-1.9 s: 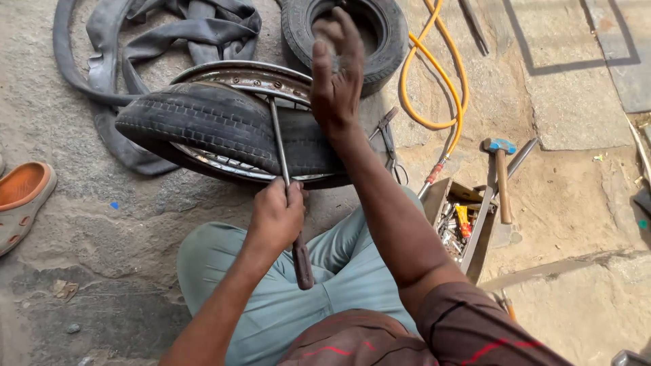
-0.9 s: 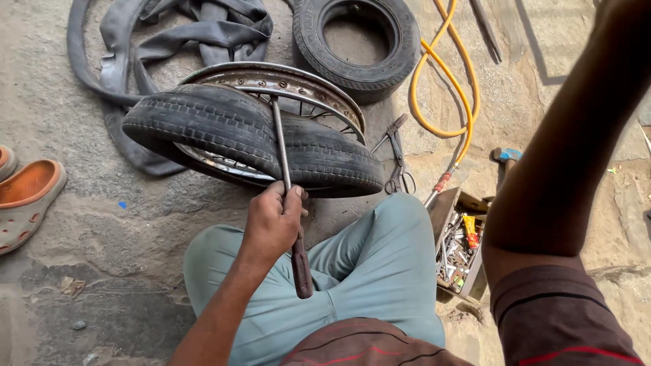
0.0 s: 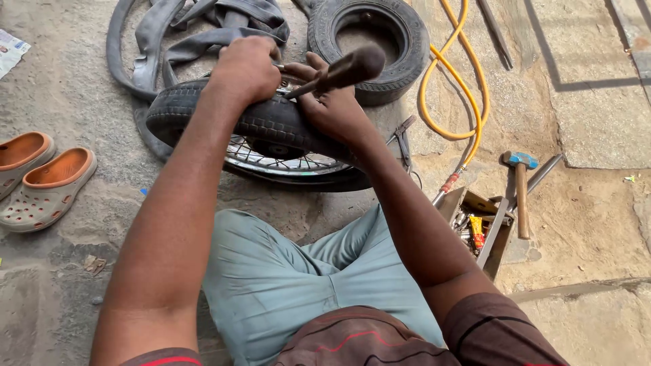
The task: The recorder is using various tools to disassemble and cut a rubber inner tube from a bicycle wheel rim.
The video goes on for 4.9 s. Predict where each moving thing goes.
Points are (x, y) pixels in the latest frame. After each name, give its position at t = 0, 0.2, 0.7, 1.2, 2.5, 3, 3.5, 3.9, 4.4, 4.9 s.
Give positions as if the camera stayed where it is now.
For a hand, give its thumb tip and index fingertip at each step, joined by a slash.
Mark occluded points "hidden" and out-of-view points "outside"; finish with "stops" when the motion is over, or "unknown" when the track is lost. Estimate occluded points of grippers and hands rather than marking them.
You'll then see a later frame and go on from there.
narrow black tire: (264, 127) (268, 126) (255, 139) (295, 142) (319, 238) (392, 192) (548, 91) (441, 97) (439, 100) (375, 78)
spoked metal wheel rim: (275, 132) (278, 135) (272, 124) (297, 135) (300, 132) (298, 86) (290, 90) (278, 122) (265, 159) (274, 149)
screwdriver with dark brown handle: (331, 76) (305, 75) (472, 108) (467, 188) stops
left hand: (277, 47)/(277, 47) (287, 78)/(292, 69) (273, 81)/(261, 75) (307, 90)/(296, 90) (310, 44)/(293, 41) (256, 39)/(245, 14) (253, 47)/(236, 18) (228, 137)/(208, 113) (213, 191)/(196, 182) (268, 86)/(250, 74)
right hand: (294, 90)/(290, 73) (289, 91)/(284, 72) (458, 100)/(459, 106) (334, 109)/(341, 91) (350, 291)/(367, 253) (461, 196)/(474, 169) (557, 93)/(595, 79) (390, 152)/(405, 137) (391, 155)/(404, 143) (347, 119)/(360, 103)

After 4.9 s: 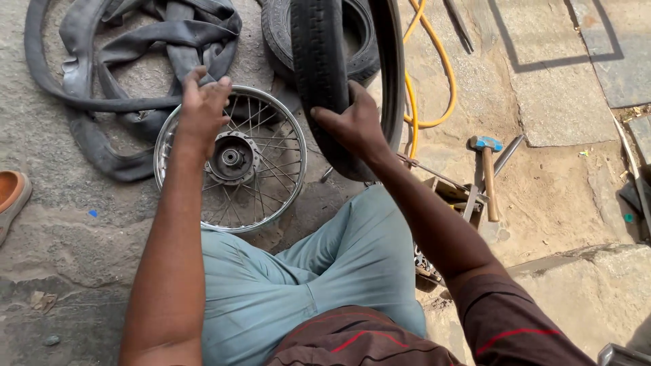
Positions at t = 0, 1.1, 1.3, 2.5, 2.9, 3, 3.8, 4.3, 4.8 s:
narrow black tire: (344, 76) (265, 136) (252, 142) (271, 134) (303, 140) (313, 141) (332, 148) (276, 134) (277, 133)
black inner tube: hidden (274, 70) (277, 152) (351, 143) (379, 138) (373, 146) (265, 291) (240, 266) (308, 105)
left hand: (225, 87)/(202, 73) (218, 155)/(191, 116) (196, 147)/(174, 118) (237, 162)/(199, 129) (277, 161)/(232, 120) (284, 168)/(244, 123) (284, 171)/(253, 132) (229, 169)/(202, 147) (225, 162)/(210, 142)
right hand: (317, 118)/(329, 98) (290, 74)/(282, 83) (304, 160)/(302, 167) (334, 174)/(322, 172) (401, 111)/(387, 120) unknown

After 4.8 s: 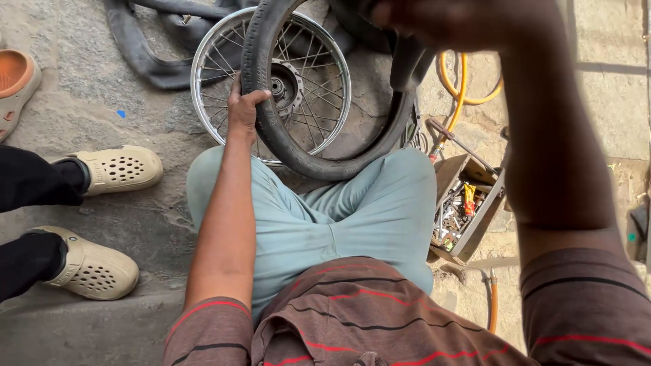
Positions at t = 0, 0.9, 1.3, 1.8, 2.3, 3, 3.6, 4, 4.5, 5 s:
narrow black tire: (328, 76) (340, 61) (439, 24) (463, 56) (472, 54) stops
spoked metal wheel rim: (273, 86) (273, 86) (273, 86) (273, 86) (273, 83) (296, 111) stops
black inner tube: (402, 46) (329, 37) (428, 31) (446, 44) (443, 39) stops
tangled bunch of inner tubes: (188, 18) (188, 18) (188, 18) (188, 18) (188, 18) (188, 18) (188, 18) (188, 18) (188, 18) outside
left hand: (265, 94)/(252, 68) (222, 89)/(229, 82) (232, 87)/(237, 84) (254, 101)/(251, 95) (256, 106)/(239, 99) (265, 108)/(253, 97) (291, 98)/(278, 87) (237, 69)/(230, 60) (198, 21)/(180, 37) outside
right hand: (387, 15)/(389, 21) (292, 150)/(300, 126) (416, 83)/(421, 38) (415, 119)/(454, 91) (285, 132)/(304, 105) (358, 159)/(364, 143) (425, 162)/(431, 169) (428, 165)/(433, 172) (425, 167)/(430, 175) (423, 164)/(427, 171)

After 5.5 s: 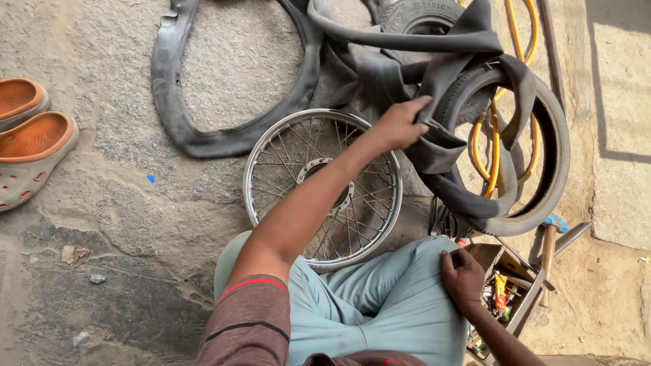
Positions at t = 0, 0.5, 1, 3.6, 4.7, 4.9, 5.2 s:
tangled bunch of inner tubes: (417, 76) (373, 97) (373, 97) (396, 116) hidden hidden (400, 128)
wide gray torn inner tube: (234, 86) (232, 93) (340, 50) (308, 178) (316, 150) (360, 158) (353, 205)
thin gray rubber strip: hidden hidden hidden (237, 65) hidden hidden (519, 278)
left hand: (426, 126)/(428, 95) (184, 127)/(171, 140) outside (278, 169)/(273, 165) (261, 199)/(269, 170) (269, 177)/(275, 143) (298, 153)/(308, 141)
right hand: (444, 252)/(448, 259) (444, 247)/(448, 254) (441, 251)/(445, 256) (415, 42)/(419, 37) unknown

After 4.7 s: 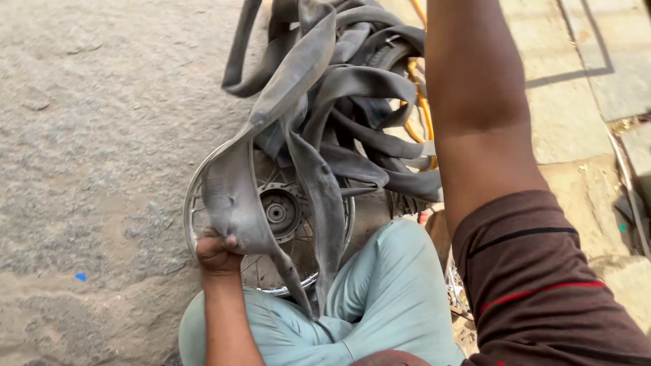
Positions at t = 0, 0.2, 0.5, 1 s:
wide gray torn inner tube: (270, 178) (300, 164) (308, 197) (302, 208)
left hand: (232, 239)/(231, 206) (232, 217)/(227, 179) (255, 177)/(262, 161) (246, 193)/(258, 179)

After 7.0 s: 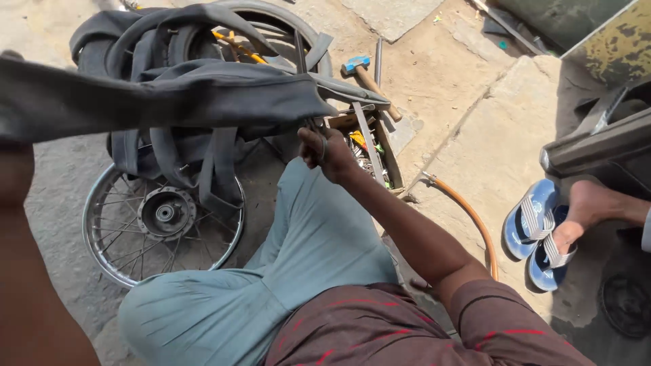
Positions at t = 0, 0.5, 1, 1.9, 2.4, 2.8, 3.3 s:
wide gray torn inner tube: (163, 102) (135, 158) (104, 220) (209, 224) (186, 225) (147, 252) (163, 233)
large metal scissors: (310, 112) (298, 75) (310, 155) (313, 185) (328, 171) (326, 174) (215, 258)
right hand: (303, 132)/(304, 142) (296, 84)/(303, 89) (316, 177)/(326, 169) (335, 209)/(330, 209) (348, 193)/(342, 195) (342, 197)/(338, 198) (248, 274)/(256, 280)

